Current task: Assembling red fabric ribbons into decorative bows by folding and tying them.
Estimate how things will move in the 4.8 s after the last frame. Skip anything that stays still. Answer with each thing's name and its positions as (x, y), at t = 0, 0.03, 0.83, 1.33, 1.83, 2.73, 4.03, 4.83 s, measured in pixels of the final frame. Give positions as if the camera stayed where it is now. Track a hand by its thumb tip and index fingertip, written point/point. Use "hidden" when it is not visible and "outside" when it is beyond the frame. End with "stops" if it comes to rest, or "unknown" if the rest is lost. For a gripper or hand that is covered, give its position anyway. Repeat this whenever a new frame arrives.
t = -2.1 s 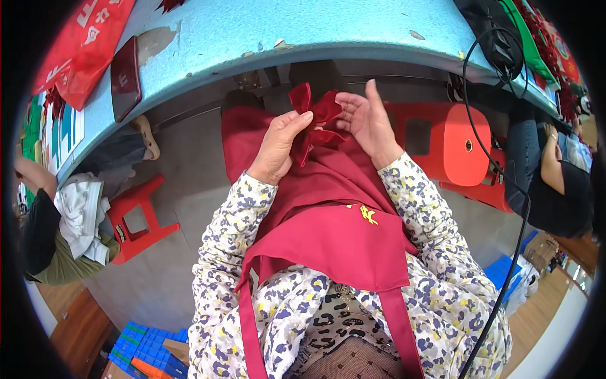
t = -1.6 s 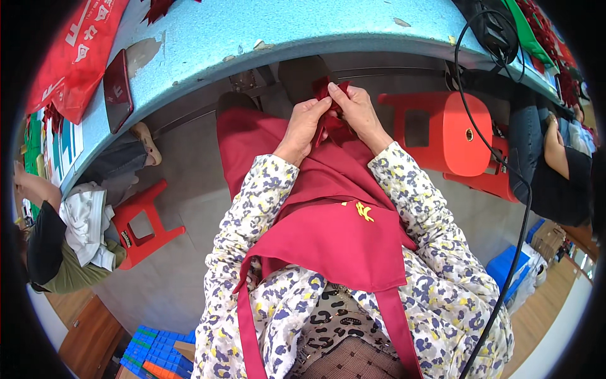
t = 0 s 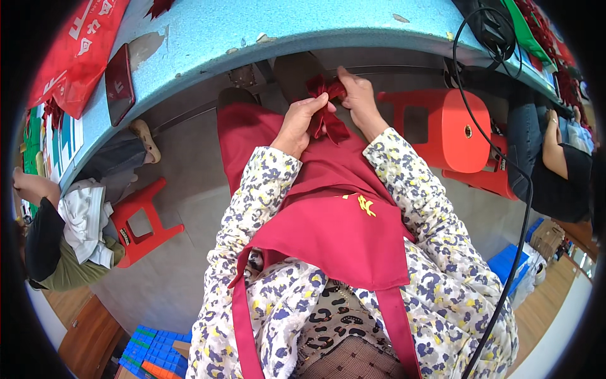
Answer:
dark red velvet ribbon bow: (327, 102) (326, 101) (280, 99) (291, 97) (301, 96) (283, 114) (287, 125) (263, 128)
left hand: (325, 94)/(330, 106) (324, 94)/(330, 106) (281, 90)/(291, 97) (288, 102)/(291, 100) (289, 105)/(290, 102) (278, 128)/(278, 127) (249, 130)/(257, 132) (262, 137)/(265, 136)
right hand: (341, 69)/(338, 88) (343, 68)/(339, 86) (297, 126)/(303, 121) (302, 117)/(302, 119) (306, 119)/(306, 123) (288, 132)/(289, 135) (289, 128)/(291, 122) (274, 137)/(276, 131)

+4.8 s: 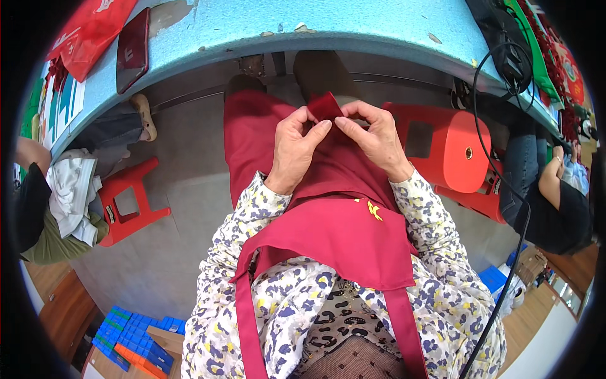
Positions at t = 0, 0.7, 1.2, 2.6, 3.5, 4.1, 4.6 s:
dark red velvet ribbon bow: (328, 112) (328, 130) (342, 146) (334, 131) (337, 130) (324, 136) (319, 137)
left hand: (328, 121)/(329, 121) (316, 151)/(317, 152) (325, 171)/(333, 173) (328, 138)/(325, 126) (334, 135)/(326, 128) (320, 140)/(312, 138) (311, 133)/(307, 128)
right hand: (338, 124)/(339, 118) (343, 136)/(347, 135) (355, 154)/(355, 148) (332, 136)/(342, 123) (334, 137)/(349, 122) (328, 140)/(337, 130) (317, 144)/(328, 132)

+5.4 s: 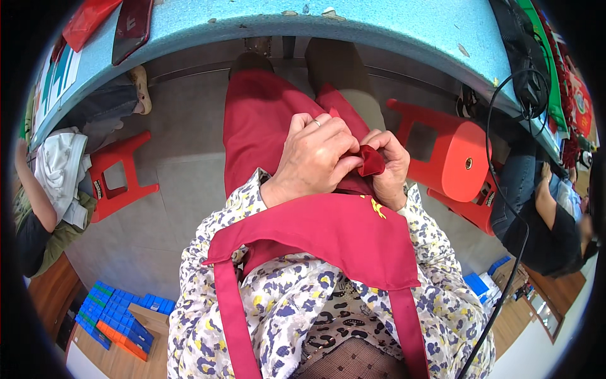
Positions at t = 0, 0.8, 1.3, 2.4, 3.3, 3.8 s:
dark red velvet ribbon bow: (365, 157) (366, 151) (354, 162) (362, 155) (399, 148) (379, 153)
left hand: (352, 158)/(349, 153) (351, 156)/(347, 149) (348, 165)/(340, 153) (348, 164)/(350, 160) (371, 155)/(382, 149) (354, 165)/(361, 164)
right hand: (357, 156)/(369, 151) (357, 152)/(366, 146) (348, 162)/(353, 147) (364, 160)/(371, 156) (401, 175)/(403, 159) (390, 173)/(387, 164)

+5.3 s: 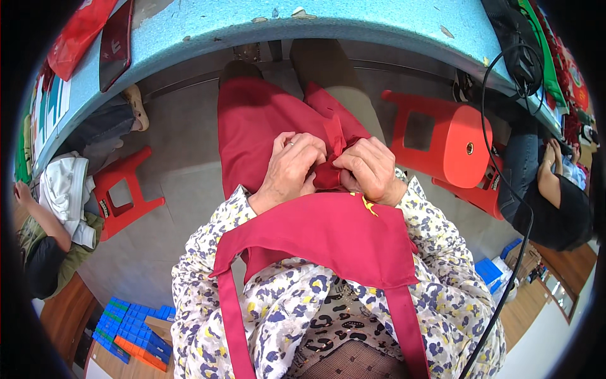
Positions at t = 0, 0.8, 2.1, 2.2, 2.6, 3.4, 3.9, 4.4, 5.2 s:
dark red velvet ribbon bow: (331, 159) (330, 160) (340, 78) (331, 71) (331, 79) (303, 100) (311, 101) stops
left hand: (311, 172)/(318, 162) (307, 182)/(308, 180) (343, 82)/(348, 74) (334, 76)/(340, 67) (326, 77)/(329, 69) (291, 85)/(288, 84) (301, 93)/(299, 95) (300, 95)/(293, 94) (299, 101)/(291, 93)
right hand: (349, 163)/(341, 159) (339, 184)/(331, 177) (365, 55)/(357, 43) (372, 51)/(363, 37) (343, 65)/(335, 68) (311, 103)/(317, 101) (321, 100)/(321, 104) (320, 102)/(319, 101) (328, 93)/(332, 97)

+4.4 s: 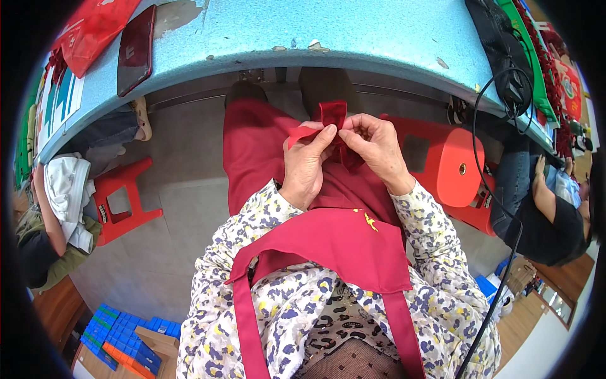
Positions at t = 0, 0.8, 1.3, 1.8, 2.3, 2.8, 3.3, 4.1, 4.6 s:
dark red velvet ribbon bow: (335, 131) (334, 130) (341, 127) (334, 130) (322, 129) (393, 68) hidden hidden hidden
left hand: (329, 127)/(323, 125) (327, 130)/(320, 124) (334, 134)/(333, 124) (329, 129)/(329, 118) (312, 129)/(311, 126) (291, 87)/(266, 61) unknown
right hand: (342, 132)/(341, 131) (347, 126)/(350, 129) (347, 119)/(341, 118) (332, 121)/(329, 116) (331, 134)/(331, 124) (424, 95)/(417, 76) unknown

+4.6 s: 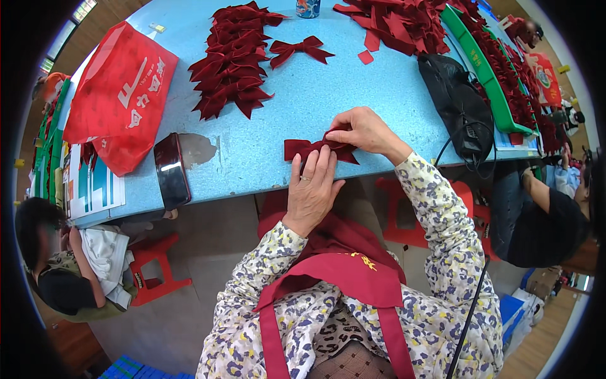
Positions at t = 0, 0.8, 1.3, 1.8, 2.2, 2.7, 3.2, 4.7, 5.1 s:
dark red velvet ribbon bow: (322, 147) (314, 147) (314, 139) (326, 141) (331, 141) (327, 143) (326, 154) (324, 143) (301, 143)
left hand: (339, 183)/(331, 155) (332, 181)/(327, 153) (331, 179)/(327, 149) (340, 181)/(339, 147) (344, 182)/(344, 148) (334, 183)/(342, 157) (307, 192)/(306, 174) (318, 153)/(313, 146) (295, 146)/(297, 149)
right hand: (329, 135)/(331, 134) (322, 138)/(326, 133) (321, 120)/(323, 115) (333, 125)/(340, 123) (337, 126)/(339, 122) (333, 129)/(333, 123) (347, 152)/(348, 144) (327, 147)/(325, 145) (306, 145)/(313, 138)

